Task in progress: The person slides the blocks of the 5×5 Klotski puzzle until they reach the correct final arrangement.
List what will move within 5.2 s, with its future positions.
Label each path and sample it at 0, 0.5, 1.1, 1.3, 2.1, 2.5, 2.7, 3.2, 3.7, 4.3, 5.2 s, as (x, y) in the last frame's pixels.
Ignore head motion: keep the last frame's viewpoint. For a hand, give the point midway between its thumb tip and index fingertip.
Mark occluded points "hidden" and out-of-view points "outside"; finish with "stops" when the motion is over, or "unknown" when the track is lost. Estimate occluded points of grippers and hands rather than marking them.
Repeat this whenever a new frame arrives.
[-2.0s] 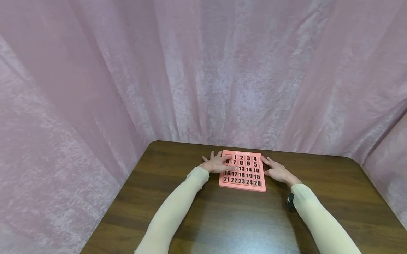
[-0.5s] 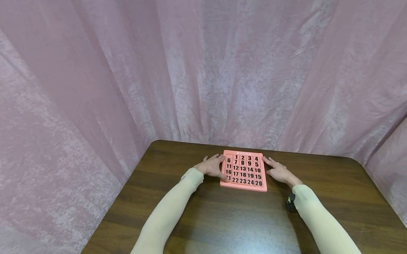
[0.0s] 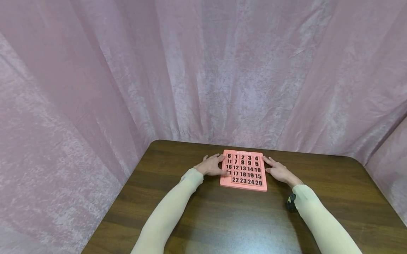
pink tile number 20: (259, 183) (259, 183) (251, 182) stops
pink tile number 22: (236, 180) (236, 180) (228, 179) stops
pink tile number 23: (244, 181) (244, 181) (235, 180) stops
pink tile number 24: (251, 182) (251, 182) (243, 181) stops
right hand: (262, 163) (260, 171) (256, 171) (256, 167) (255, 163) (255, 167) (254, 173) stops

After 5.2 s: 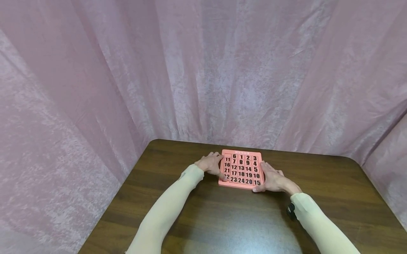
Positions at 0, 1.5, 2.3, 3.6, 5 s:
pink tile number 15: (257, 183) (248, 181) (242, 177) stops
pink tile number 20: (249, 181) (241, 180) (235, 177) stops
pink tile number 24: (241, 180) (233, 179) (227, 175) stops
right hand: (254, 174) (255, 171) (251, 163) (254, 175) (254, 175)

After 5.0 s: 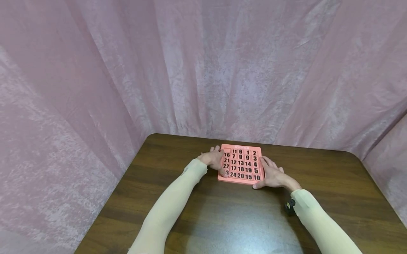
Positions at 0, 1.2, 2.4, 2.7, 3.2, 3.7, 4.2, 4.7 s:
right hand: (254, 170) (257, 166) (253, 156) (252, 155) (252, 161) (255, 171) stops

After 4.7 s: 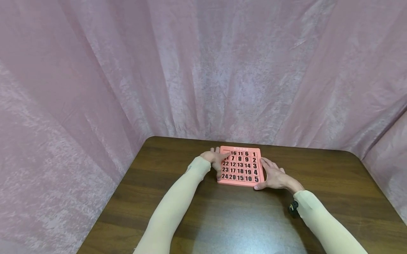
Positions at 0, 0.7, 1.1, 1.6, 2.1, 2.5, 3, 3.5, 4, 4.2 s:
pink tile number 10: (249, 179) (249, 179) (249, 179) (249, 179) (241, 178) stops
right hand: (254, 172) (254, 172) (255, 172) (258, 169) (254, 168) (254, 165) (251, 156) (251, 161) (252, 166) (255, 173)

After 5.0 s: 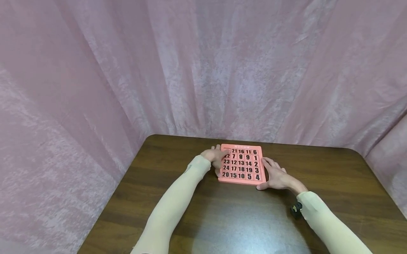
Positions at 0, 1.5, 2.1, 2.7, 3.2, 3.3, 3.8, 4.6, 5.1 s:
pink tile number 4: (258, 177) (258, 177) (257, 177) (251, 176) stops
pink tile number 5: (249, 176) (249, 176) (250, 177) (243, 176) stops
right hand: (256, 171) (255, 172) (256, 168) (256, 168) (254, 165) (254, 163) (250, 156) (255, 170) (255, 170)

